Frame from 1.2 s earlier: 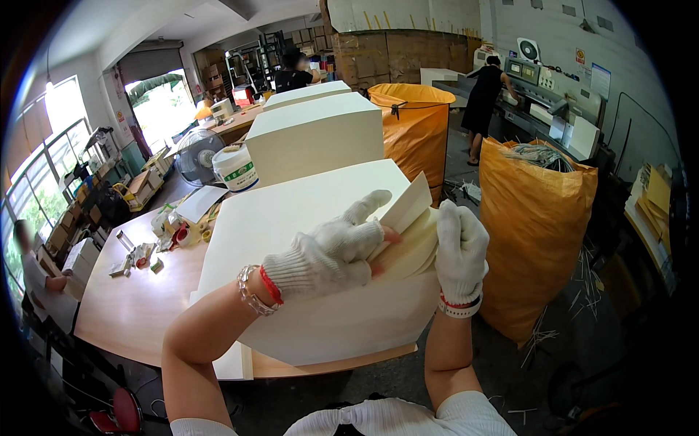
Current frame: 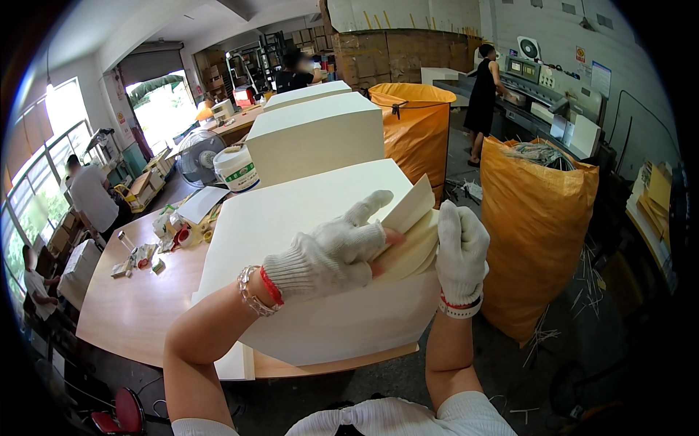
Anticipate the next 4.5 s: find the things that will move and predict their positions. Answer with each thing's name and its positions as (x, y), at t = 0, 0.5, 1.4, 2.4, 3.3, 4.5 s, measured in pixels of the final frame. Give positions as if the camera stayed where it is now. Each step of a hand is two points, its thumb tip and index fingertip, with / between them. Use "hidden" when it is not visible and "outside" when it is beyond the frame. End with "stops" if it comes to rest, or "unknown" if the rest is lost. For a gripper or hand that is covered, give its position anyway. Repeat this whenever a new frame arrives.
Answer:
batch of cream paper sheets: (312, 210) (314, 209) (312, 210) (314, 209) (316, 208) (249, 189)
left hand: (364, 263)/(388, 242) (371, 277)/(381, 252) (368, 271)/(383, 252) (371, 270)/(385, 254) (371, 279)/(388, 254) (266, 154)/(264, 108)
right hand: (443, 207)/(439, 228) (443, 207)/(440, 230) (443, 209)/(439, 229) (444, 212)/(443, 232) (443, 215)/(443, 231) (410, 249)/(408, 231)

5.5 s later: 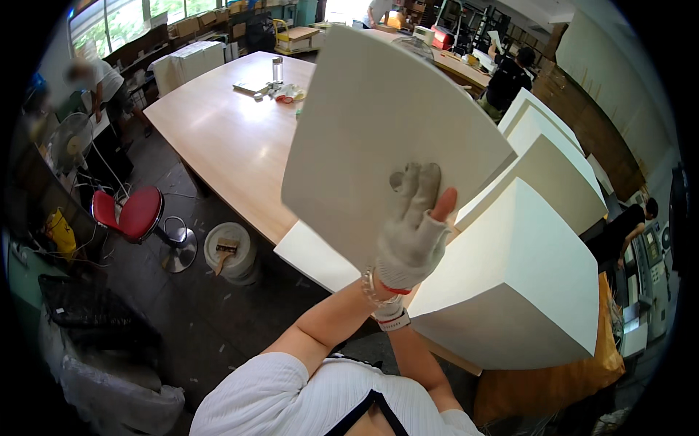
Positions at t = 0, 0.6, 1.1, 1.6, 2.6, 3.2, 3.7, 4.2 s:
batch of cream paper sheets: (382, 147) (355, 234) (349, 233) (350, 234) (425, 312) stops
batch of cream paper sheets: (519, 256) (519, 256) (519, 256) (519, 256) (519, 256) (530, 239) stops
left hand: (447, 220)/(451, 182) (286, 258)/(290, 243) (278, 258)/(282, 250) (280, 254)/(282, 249) (413, 183)/(430, 160) (565, 314)/(563, 305) (564, 319)/(567, 320) (561, 335)/(572, 314)
right hand: (379, 270)/(370, 262) (352, 297)/(373, 279) (343, 307)/(359, 285) (343, 306)/(357, 285) (597, 360)/(603, 354) (595, 335)/(595, 337) (606, 320)/(610, 315) (610, 323)/(597, 336)

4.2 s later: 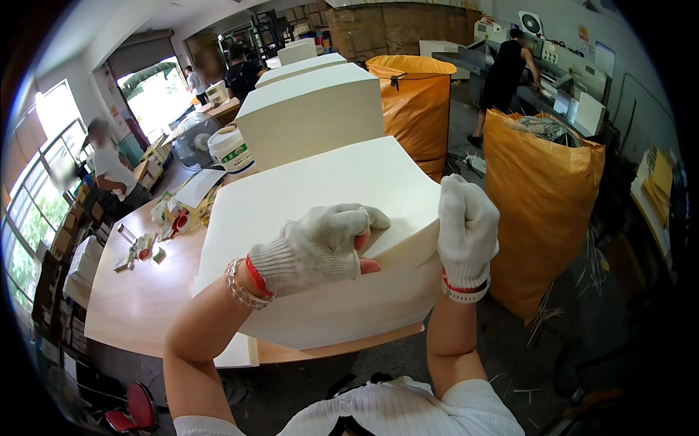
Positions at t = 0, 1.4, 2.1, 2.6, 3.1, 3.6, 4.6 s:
left hand: (372, 272)/(349, 245) (369, 263)/(382, 233) (376, 256)/(397, 230) (378, 265)/(392, 234) (374, 252)/(393, 233) (375, 257)/(395, 232) (380, 265)/(396, 240)

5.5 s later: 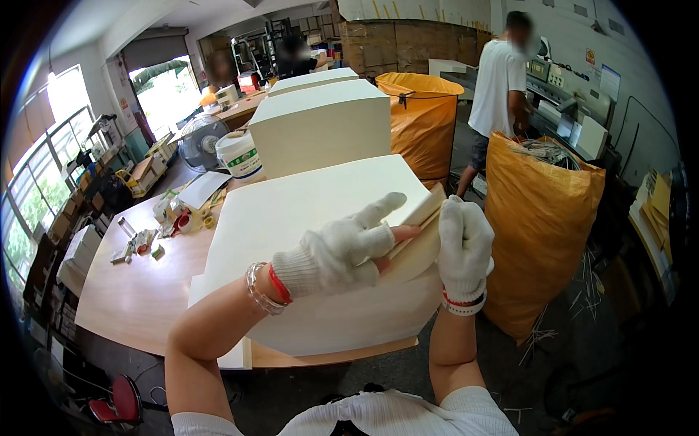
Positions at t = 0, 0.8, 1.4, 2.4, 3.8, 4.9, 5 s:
left hand: (379, 266)/(394, 247) (382, 272)/(391, 254) (383, 276)/(398, 254) (380, 272)/(401, 244) (379, 262)/(389, 249) (378, 265)/(377, 255) (377, 264)/(377, 254)

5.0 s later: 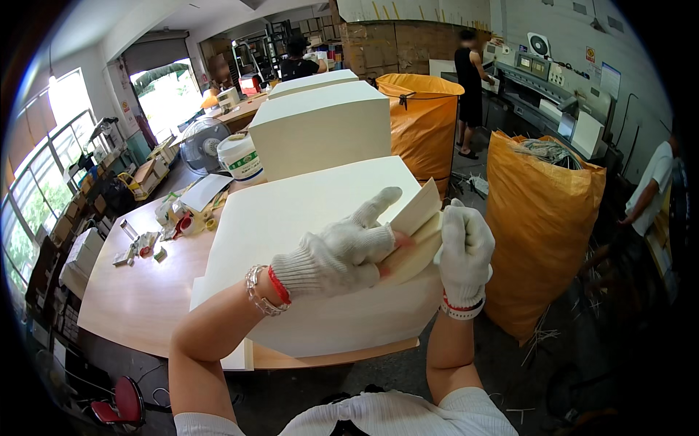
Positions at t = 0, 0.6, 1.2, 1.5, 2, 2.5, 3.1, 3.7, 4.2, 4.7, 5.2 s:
batch of cream paper sheets: (319, 209) (318, 209) (319, 209) (315, 212) (311, 219) (159, 153) (107, 243) (182, 277) (226, 315) (222, 318) (220, 320)
left hand: (376, 266)/(376, 256) (376, 269)/(371, 258) (375, 271)/(385, 258) (380, 270)/(394, 257) (373, 269)/(393, 233) (146, 163)/(128, 120) (99, 252)/(85, 246) (198, 307)/(179, 286) (200, 364)/(192, 353) (207, 369)/(200, 358) (202, 368)/(198, 362)
right hand: (445, 211)/(446, 228) (447, 214)/(445, 229) (449, 215)/(447, 231) (468, 220)/(464, 225) (396, 265)/(393, 246) (250, 309)/(252, 274) (204, 347)/(197, 310) (235, 326)/(234, 315) (253, 350)/(260, 332) (251, 373)/(255, 352) (254, 372)/(253, 356)

